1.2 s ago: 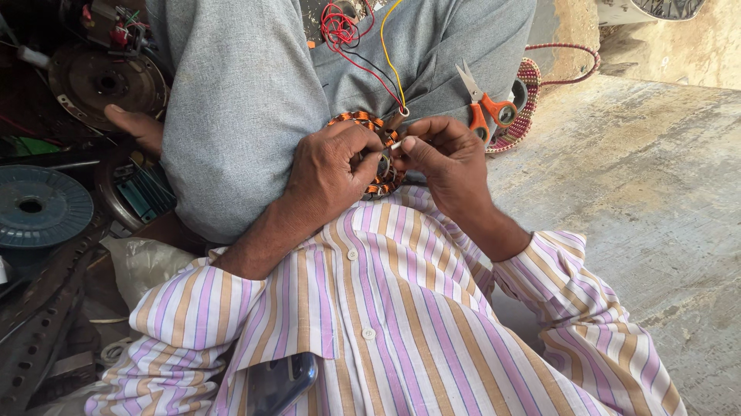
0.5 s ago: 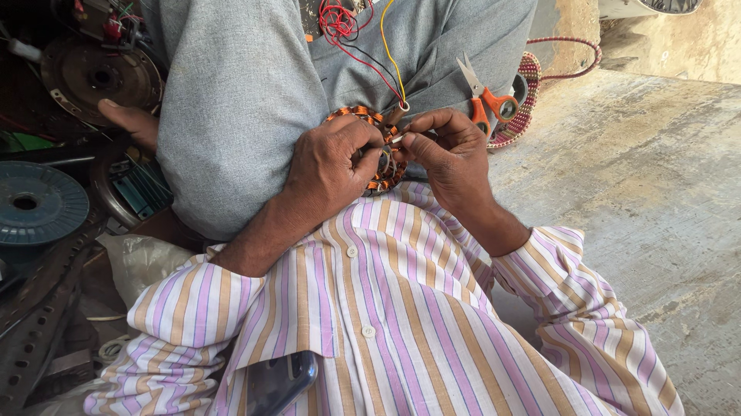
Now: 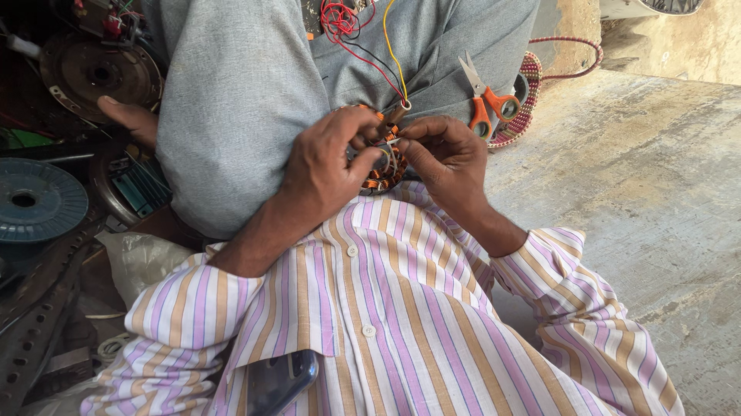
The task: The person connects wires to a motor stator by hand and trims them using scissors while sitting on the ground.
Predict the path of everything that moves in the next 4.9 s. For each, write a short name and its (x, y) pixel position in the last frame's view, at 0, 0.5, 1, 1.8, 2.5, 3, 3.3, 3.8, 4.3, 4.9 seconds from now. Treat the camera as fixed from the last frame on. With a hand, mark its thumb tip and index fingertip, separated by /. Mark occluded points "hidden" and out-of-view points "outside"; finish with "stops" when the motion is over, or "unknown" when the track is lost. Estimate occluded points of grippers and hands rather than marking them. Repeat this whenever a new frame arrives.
copper-wound motor stator with lead wires: (366, 149) (364, 150) (368, 150) (368, 147) (373, 164) (214, 78) (189, 52) (196, 10) (207, 15) (209, 5)
left hand: (374, 153)/(372, 135) (366, 149)/(370, 141) (373, 156)/(374, 150) (384, 159)/(383, 152) (409, 140)/(397, 129) (264, 82)/(243, 56) (253, 75)/(230, 45) (279, 72)/(257, 42) (280, 70)/(265, 48) (283, 62)/(274, 56)
right hand: (404, 146)/(410, 136) (397, 159)/(399, 150) (391, 172)/(391, 162) (399, 167)/(399, 151) (403, 176)/(402, 168) (290, 99)/(285, 84) (293, 91)/(297, 83) (304, 79)/(309, 68) (319, 74)/(321, 52) (298, 127)/(295, 96)

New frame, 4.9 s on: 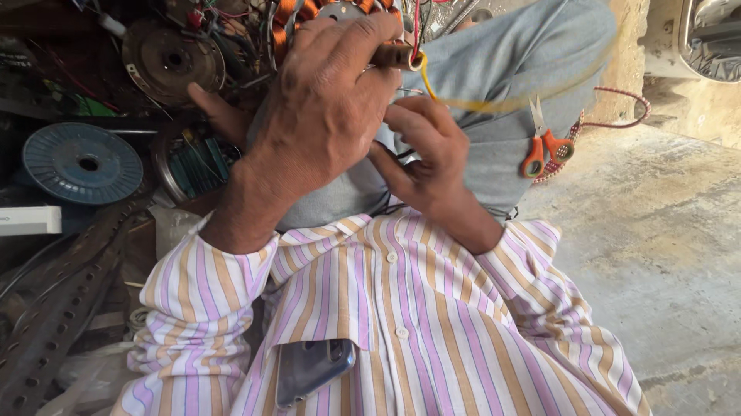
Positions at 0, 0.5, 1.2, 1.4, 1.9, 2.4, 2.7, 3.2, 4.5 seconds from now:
copper-wound motor stator with lead wires: (336, 29) (344, 39) (344, 42) (344, 41) (342, 40) (345, 46) (338, 48) (345, 42) (344, 51)
left hand: (385, 87)/(378, 80) (391, 91)/(382, 85) (387, 99)/(370, 97) (385, 95)/(365, 93) (380, 103)/(365, 104) (375, 101)/(360, 107) (389, 103)/(371, 97) (398, 109)/(384, 85) (384, 119)/(363, 120)
right hand: (374, 143)/(381, 117) (402, 109)/(404, 107) (410, 101)/(404, 109) (420, 100)/(412, 102) (393, 116)/(395, 114) (391, 127)/(395, 125) (397, 104)/(403, 108) (397, 107)/(410, 93) (396, 131)/(398, 115)

